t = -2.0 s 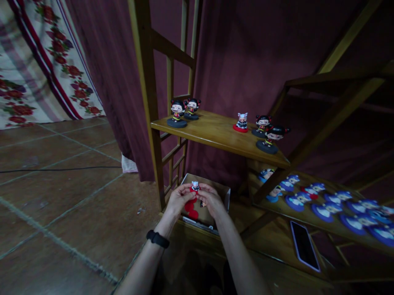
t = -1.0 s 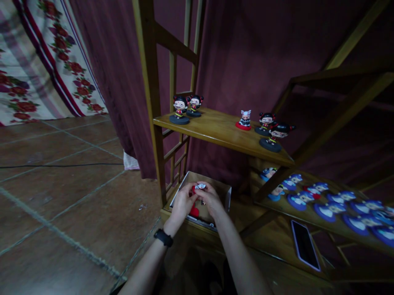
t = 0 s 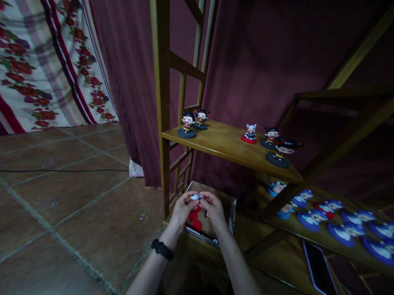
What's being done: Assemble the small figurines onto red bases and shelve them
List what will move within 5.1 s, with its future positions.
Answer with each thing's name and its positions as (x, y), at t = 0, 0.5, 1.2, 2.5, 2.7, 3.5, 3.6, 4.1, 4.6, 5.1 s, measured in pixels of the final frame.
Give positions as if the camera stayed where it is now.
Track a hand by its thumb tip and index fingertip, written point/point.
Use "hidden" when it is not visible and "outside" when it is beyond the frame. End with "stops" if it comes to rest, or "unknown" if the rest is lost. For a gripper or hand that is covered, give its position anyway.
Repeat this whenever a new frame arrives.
white-haired figurine on red base: (196, 197) (196, 196) (199, 196) (199, 198) (199, 197) (200, 202) (200, 202) (202, 200) (202, 200) (211, 240)
left hand: (200, 201)/(198, 194) (198, 200)/(197, 192) (197, 197)/(197, 193) (197, 199)/(197, 195) (197, 199)/(195, 192) (198, 200)/(199, 197) (198, 199)/(199, 197) (199, 201)/(200, 196) (203, 210)/(202, 200) (211, 259)/(209, 241)
right hand: (201, 199)/(200, 194) (201, 199)/(200, 193) (204, 196)/(203, 196) (205, 199)/(204, 197) (206, 198)/(206, 196) (205, 200)/(204, 196) (205, 200)/(204, 197) (207, 199)/(206, 197) (210, 207)/(208, 202) (223, 260)/(217, 244)

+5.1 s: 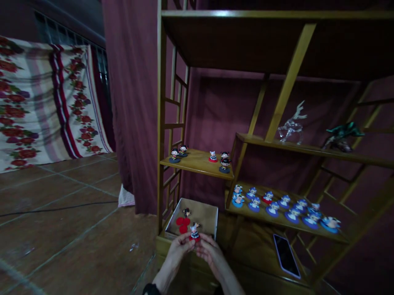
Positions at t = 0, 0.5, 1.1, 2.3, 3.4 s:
white-haired figurine on red base: (195, 232) (192, 262) (192, 254) (192, 255) (193, 223)
left hand: (195, 242)/(195, 234) (194, 273)/(194, 260) (194, 264)/(192, 256) (195, 269)/(190, 255) (199, 234)/(196, 223)
right hand: (203, 241)/(200, 236) (198, 267)/(197, 258) (198, 262)/(197, 253) (197, 262)/(195, 253) (204, 261)/(201, 253)

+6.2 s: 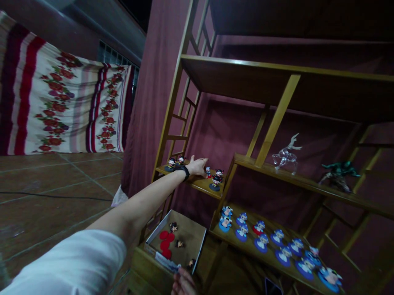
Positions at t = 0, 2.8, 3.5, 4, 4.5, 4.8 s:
small black-haired figurine: (191, 264) (191, 264) (191, 264) (191, 264) (190, 243) (189, 238)
left hand: (207, 177)/(209, 160) (201, 175)/(198, 160) (173, 227)/(174, 223) (168, 227)/(169, 222) (163, 225)/(164, 220) (161, 223)/(161, 219)

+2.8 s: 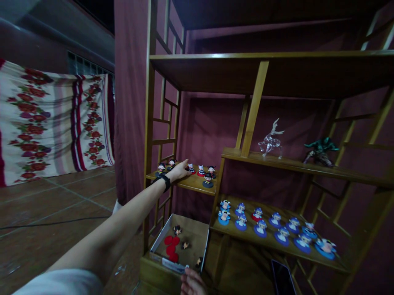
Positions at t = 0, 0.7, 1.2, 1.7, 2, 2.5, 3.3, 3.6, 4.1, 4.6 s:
round red base: hidden hidden hidden hidden hidden (176, 252) (173, 235) (172, 233) stops
small black-haired figurine: (185, 245) (185, 245) (185, 245) (185, 245) hidden hidden hidden (186, 244) (187, 232) (186, 225)
small black-haired figurine: (199, 262) (199, 262) (199, 262) (195, 243) (194, 239) stops
left hand: (194, 174)/(189, 160) (174, 231)/(174, 227) (170, 232)/(170, 227) (165, 231)/(165, 225) (163, 229)/(162, 225) (164, 231)/(164, 226) (172, 237)/(172, 232) stops

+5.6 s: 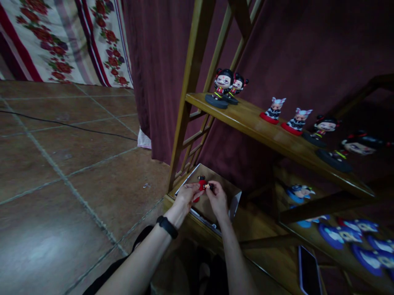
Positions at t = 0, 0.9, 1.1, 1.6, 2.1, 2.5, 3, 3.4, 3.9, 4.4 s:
round red base: (201, 185) (202, 188) (203, 188) (206, 188) (212, 183) (207, 188) (205, 189) (209, 184) (212, 185) (206, 190)
left hand: (201, 186)/(201, 186) (204, 186)/(202, 188) (205, 187)/(202, 189) (203, 189)/(202, 185) (211, 189)/(209, 182) (209, 187)/(208, 185) (201, 192)/(202, 187) (206, 189)/(206, 178) (210, 189)/(209, 182) (204, 188)/(204, 184)
right hand: (208, 189)/(209, 183) (207, 191)/(206, 186) (206, 190)/(204, 185) (209, 189)/(209, 183) (214, 190)/(215, 180) (211, 188)/(210, 183) (207, 191)/(206, 184) (211, 190)/(210, 181) (218, 191)/(216, 185) (210, 190)/(210, 185)

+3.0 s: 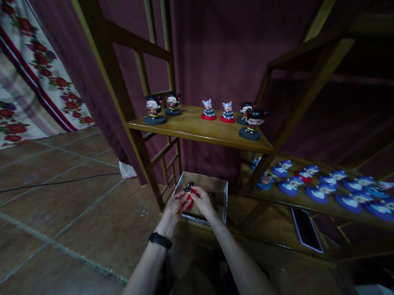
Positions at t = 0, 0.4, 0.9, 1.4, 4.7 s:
round red base: (190, 193) (190, 187) (191, 187) (191, 194) (184, 207)
small black-haired figurine: (188, 189) (189, 193) (191, 193) (190, 188) (185, 203)
left hand: (188, 197)/(188, 192) (189, 192)/(187, 183) (190, 191)/(189, 185) (189, 192)/(188, 189) (185, 209)/(182, 203)

